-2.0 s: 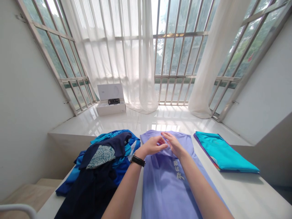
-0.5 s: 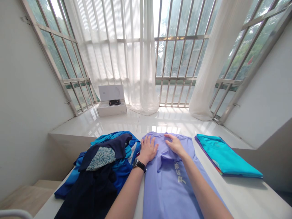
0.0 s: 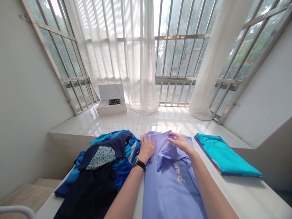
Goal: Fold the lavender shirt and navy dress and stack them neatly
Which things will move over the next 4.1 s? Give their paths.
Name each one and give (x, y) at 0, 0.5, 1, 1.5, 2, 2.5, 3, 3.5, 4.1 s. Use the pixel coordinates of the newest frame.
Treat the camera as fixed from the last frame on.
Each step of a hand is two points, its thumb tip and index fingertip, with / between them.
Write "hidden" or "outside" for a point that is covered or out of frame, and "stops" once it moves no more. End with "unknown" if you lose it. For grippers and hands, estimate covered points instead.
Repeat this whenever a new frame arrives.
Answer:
lavender shirt with neon print: (173, 178) (171, 180) (168, 182) (169, 183) (168, 183) (168, 182) (169, 183) (175, 192) (175, 192)
left hand: (154, 141)/(150, 135) (150, 139)/(151, 137) (148, 140)/(145, 132) (156, 143)/(157, 139) (155, 144)/(152, 137) (169, 152)/(163, 142) (172, 153)/(167, 143) (174, 149)/(168, 139) outside
right hand: (167, 139)/(166, 135) (170, 148)/(169, 142) (168, 150)/(166, 140) (167, 145)/(165, 137) (167, 147)/(166, 140) (175, 145)/(173, 142) (183, 136)/(182, 134) (210, 204)/(204, 185) outside

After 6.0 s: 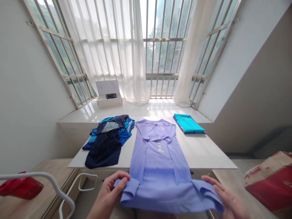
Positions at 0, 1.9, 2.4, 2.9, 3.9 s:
lavender shirt with neon print: (160, 163) hidden (158, 147) (159, 148) (159, 145)

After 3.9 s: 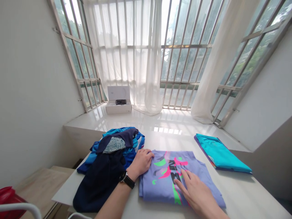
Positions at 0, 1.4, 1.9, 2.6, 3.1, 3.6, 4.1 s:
lavender shirt with neon print: (174, 174) (162, 150) stops
left hand: (150, 158)/(155, 157) (168, 176)/(160, 163) (165, 174)/(163, 164) (162, 159)/(162, 160) (164, 167)/(162, 161) (163, 167)/(162, 162) (164, 168)/(160, 166)
right hand: (175, 178)/(178, 173) (168, 158)/(166, 155) (173, 155)/(170, 156) (169, 166)/(169, 160) (182, 167)/(180, 164) (181, 170)/(182, 167) (183, 173)/(184, 171)

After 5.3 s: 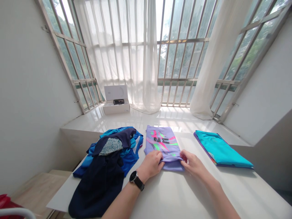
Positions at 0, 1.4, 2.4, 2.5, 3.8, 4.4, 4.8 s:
left hand: (164, 163)/(163, 161) (161, 164)/(161, 163) (151, 156)/(156, 155) (152, 155)/(158, 154) (158, 163)/(160, 164) (151, 153)/(151, 150) (155, 147)/(157, 145)
right hand: (182, 161)/(182, 160) (168, 163)/(164, 162) (164, 157)/(165, 159) (164, 156)/(164, 158) (171, 144)/(174, 151) (159, 162)/(157, 157) (170, 149)/(165, 148)

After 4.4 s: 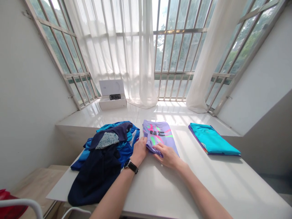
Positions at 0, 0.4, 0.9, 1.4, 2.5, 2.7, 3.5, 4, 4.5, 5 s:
left hand: (147, 145)/(147, 143) (150, 139)/(153, 138) (158, 160)/(155, 143) (161, 159)/(162, 148) (164, 159)/(163, 154) (164, 156)/(161, 155) (162, 148)/(162, 150) (162, 149)/(160, 150) stops
right hand: (155, 153)/(153, 149) (165, 141)/(161, 140) (164, 145)/(163, 144) (168, 157)/(163, 150) (167, 145)/(167, 149) (167, 145)/(167, 149) (164, 152)/(163, 149) (165, 145)/(167, 152) (165, 146)/(165, 151) (166, 149)/(167, 153)

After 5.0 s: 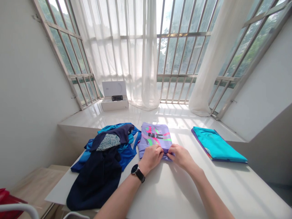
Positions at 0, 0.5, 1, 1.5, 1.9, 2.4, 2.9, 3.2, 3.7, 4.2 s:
lavender shirt with neon print: (156, 140) (155, 140) (155, 140) (156, 139) (156, 140) (155, 140) (156, 140) (156, 140) (158, 141) (162, 144)
left hand: (163, 152)/(162, 155) (164, 158)/(166, 153) (162, 155)/(163, 155) (159, 155)/(162, 156) (159, 157)/(163, 158) (157, 159)/(160, 158) (155, 160)/(156, 160) (159, 152)/(159, 145) (160, 157)/(160, 147) (159, 155)/(161, 152)
right hand: (168, 153)/(169, 157) (173, 157)/(169, 156) (170, 158)/(171, 158) (170, 157)/(168, 158) (172, 161)/(167, 161) (173, 163)/(168, 162) (166, 157)/(173, 163) (166, 151)/(170, 158) (169, 159)/(168, 157) (168, 156)/(171, 159)

